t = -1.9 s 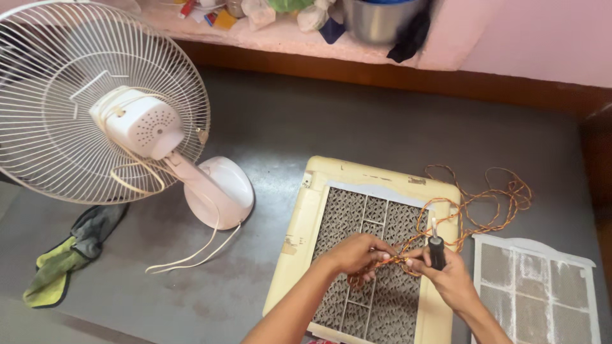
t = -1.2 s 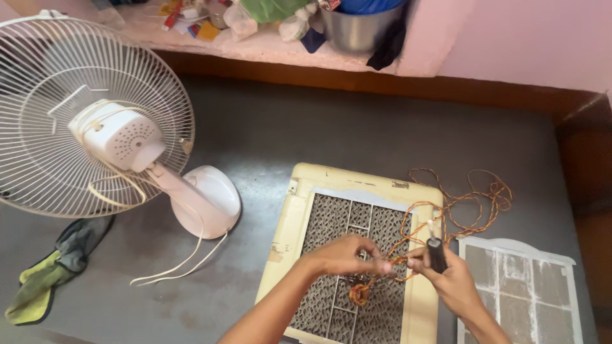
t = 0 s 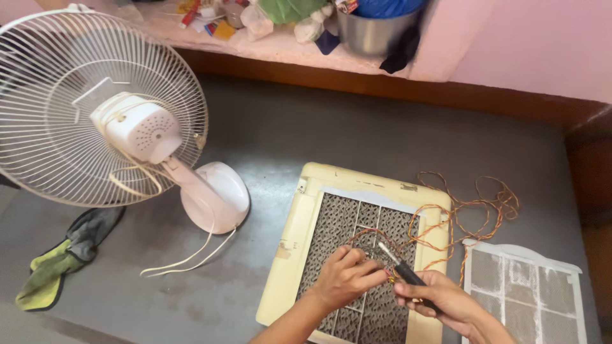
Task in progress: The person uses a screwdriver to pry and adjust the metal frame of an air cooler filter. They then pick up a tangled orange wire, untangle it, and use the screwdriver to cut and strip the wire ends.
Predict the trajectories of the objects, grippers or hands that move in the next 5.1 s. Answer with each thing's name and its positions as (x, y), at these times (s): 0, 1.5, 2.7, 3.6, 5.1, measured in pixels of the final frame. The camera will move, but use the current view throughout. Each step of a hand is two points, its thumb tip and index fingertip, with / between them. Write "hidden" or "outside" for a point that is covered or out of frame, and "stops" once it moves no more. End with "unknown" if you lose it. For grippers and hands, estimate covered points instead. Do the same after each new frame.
black-handled screwdriver: (404, 271) (415, 242) (427, 235) (420, 232) (420, 245)
left hand: (376, 273)/(381, 273) (386, 257)/(387, 264) (382, 256)/(380, 267) (385, 253)/(388, 248) (391, 263)/(391, 251)
right hand: (400, 285)/(400, 294) (404, 263)/(399, 254) (404, 257)/(404, 241) (398, 259)/(409, 252) (405, 264)/(408, 262)

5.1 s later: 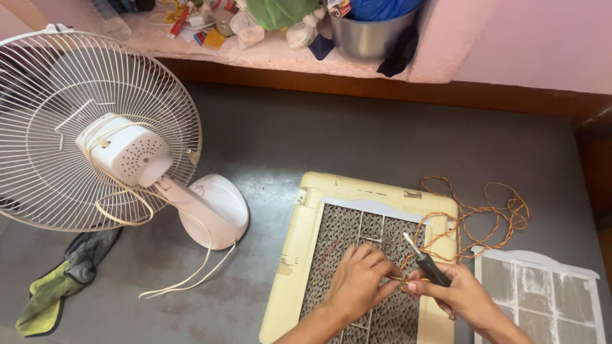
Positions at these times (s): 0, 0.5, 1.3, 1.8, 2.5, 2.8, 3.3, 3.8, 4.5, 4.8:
black-handled screwdriver: (427, 263) (433, 263) (439, 272) (433, 266) (423, 215) (419, 211) (444, 222) (460, 321) (448, 263) (426, 242)
twisted orange wire: (445, 239) (442, 238) (443, 244) (448, 236) (446, 219) (450, 220) (462, 228) (457, 243) (447, 222) (453, 211)
tangle of thin dark wire: hidden (400, 279) (389, 277) (405, 262) (431, 278) (430, 270) (439, 277) (433, 261) (382, 201) (392, 184)
left hand: (396, 286)/(396, 273) (388, 282)/(390, 251) (389, 260)/(379, 249) (392, 258)/(396, 257) (408, 285)/(415, 268) (409, 294)/(416, 274) (428, 281)/(403, 260) (418, 248)/(431, 280) (401, 224)/(406, 228) (395, 208)/(401, 208)
right hand: (411, 284)/(414, 281) (423, 281)/(421, 279) (419, 278)/(415, 277) (414, 284)/(414, 285) (407, 234)/(405, 233) (403, 241)/(407, 237) (424, 250)/(424, 239) (454, 307)/(446, 284) (421, 269)/(423, 261) (414, 255)/(410, 256)

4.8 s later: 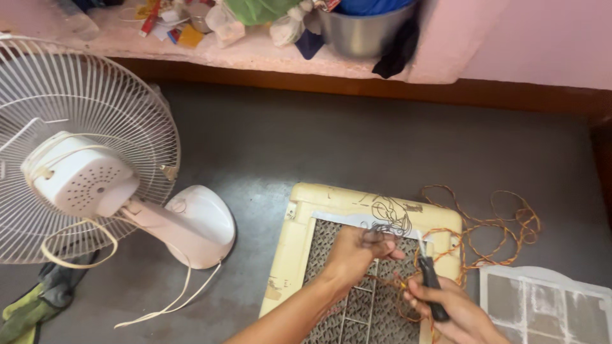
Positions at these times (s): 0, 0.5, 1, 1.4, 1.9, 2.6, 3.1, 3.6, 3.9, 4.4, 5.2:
black-handled screwdriver: (427, 272) (427, 227) (437, 243) (443, 295) (436, 249) (445, 227) (474, 267) (416, 284) (411, 297) outside (438, 289)
twisted orange wire: (459, 244) (456, 255) (458, 300) (499, 303) (466, 294) (435, 268) (441, 251) (451, 242) (461, 253) (451, 266) (453, 266)
tangle of thin dark wire: (388, 215) (426, 312) (424, 319) (403, 279) (382, 241) (426, 195) (466, 241) (435, 256) (419, 265) (393, 278) (384, 284)
left hand: (392, 245)/(398, 243) (399, 313)/(412, 311) (368, 331)/(386, 314) (414, 318)/(399, 306) (402, 324)/(398, 309) (377, 257)/(377, 250) (402, 230)/(402, 234) (408, 246)/(408, 247) (412, 289)/(412, 280) (398, 320)/(398, 314) (393, 325)/(395, 320)
right hand: (414, 288)/(409, 287) (411, 242)/(406, 243) (412, 272)/(413, 261) (419, 310)/(414, 292) (422, 251)/(406, 257) (409, 245)/(408, 239) (430, 259)/(432, 259) (405, 260)/(404, 256) (399, 265)/(394, 263) (382, 307)/(391, 323) (424, 284)/(421, 296)

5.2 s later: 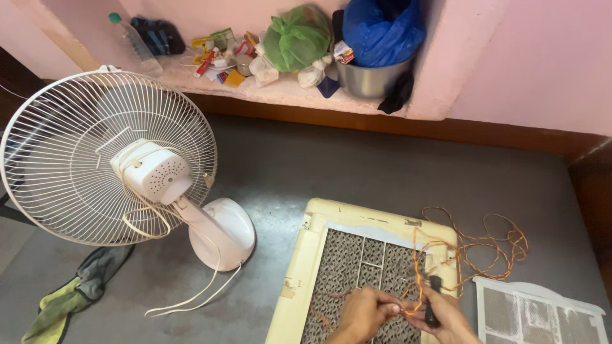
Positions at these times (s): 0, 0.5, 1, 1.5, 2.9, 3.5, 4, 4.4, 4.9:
black-handled screwdriver: (434, 289) (424, 284) (465, 300) (496, 322) (488, 258) (493, 281) (453, 327) (437, 339) (454, 336)
twisted orange wire: (445, 263) (443, 265) (454, 273) (466, 297) (475, 295) (461, 254) (465, 271) (464, 280) (460, 276)
tangle of thin dark wire: (387, 277) (382, 281) (381, 270) (380, 257) (481, 233) (471, 270) (505, 300) (446, 307) (450, 304)
left hand: (395, 306)/(397, 303) (387, 311)/(386, 306) (412, 304)/(419, 316) (419, 313)/(426, 310) (436, 290)/(431, 286) (408, 247)/(412, 252) (435, 280)/(442, 281) (438, 335)/(444, 304) (400, 309)/(397, 316)
right hand: (422, 283)/(420, 296) (401, 281)/(398, 282) (444, 284)/(434, 279) (472, 304)/(459, 295) (454, 253)/(449, 251) (494, 283)/(473, 269) (453, 288)/(430, 279) (429, 309)/(422, 305) (430, 319)/(428, 317)

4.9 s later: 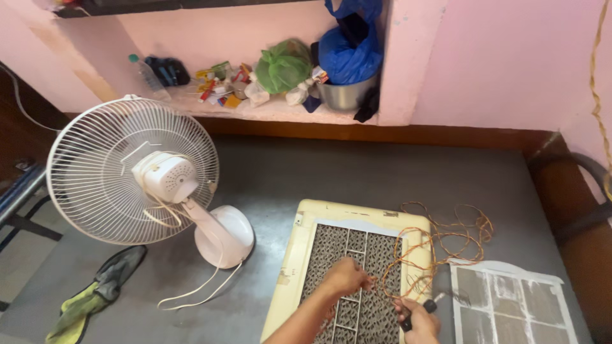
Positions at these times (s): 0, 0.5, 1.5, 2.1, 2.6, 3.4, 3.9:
black-handled screwdriver: (425, 310) (435, 277) (472, 218) (462, 215) (459, 221) (428, 187) (423, 212)
twisted orange wire: (421, 253) (429, 246) (413, 254) (426, 236) (416, 229) (396, 236) (405, 273)
tangle of thin dark wire: (419, 282) (413, 235) (449, 189) (454, 185) (444, 194) stops
left hand: (368, 279)/(367, 286) (370, 242)/(367, 250) (384, 215)/(384, 215) (380, 213)/(379, 214) (365, 219)/(372, 219) (360, 208)/(361, 211) (383, 234)/(383, 225)
right hand: (403, 297)/(402, 297) (412, 278)/(415, 273) (455, 213)/(454, 212) (447, 209)/(449, 209) (446, 211)/(444, 212) (410, 202)/(409, 199) (402, 228)/(402, 224)

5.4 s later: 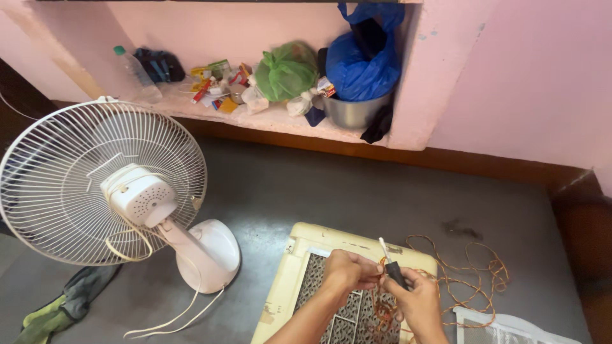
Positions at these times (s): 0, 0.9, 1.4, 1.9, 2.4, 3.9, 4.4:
black-handled screwdriver: (393, 269) (428, 299) (441, 306) (440, 301) (434, 297) (445, 281) (449, 286)
twisted orange wire: (435, 291) (434, 343) outside outside outside outside outside
left hand: (377, 267)/(376, 269) (395, 292)/(396, 282) (393, 302)/(392, 294) (404, 315)/(400, 309) (398, 307)/(398, 301) (397, 312)/(394, 308) (396, 321)/(392, 315)
right hand: (386, 280)/(385, 275) (415, 308)/(409, 306) (422, 311)/(416, 306) (421, 316)/(415, 302) (417, 314)/(417, 301) (413, 297)/(418, 296) (412, 299)/(419, 299)

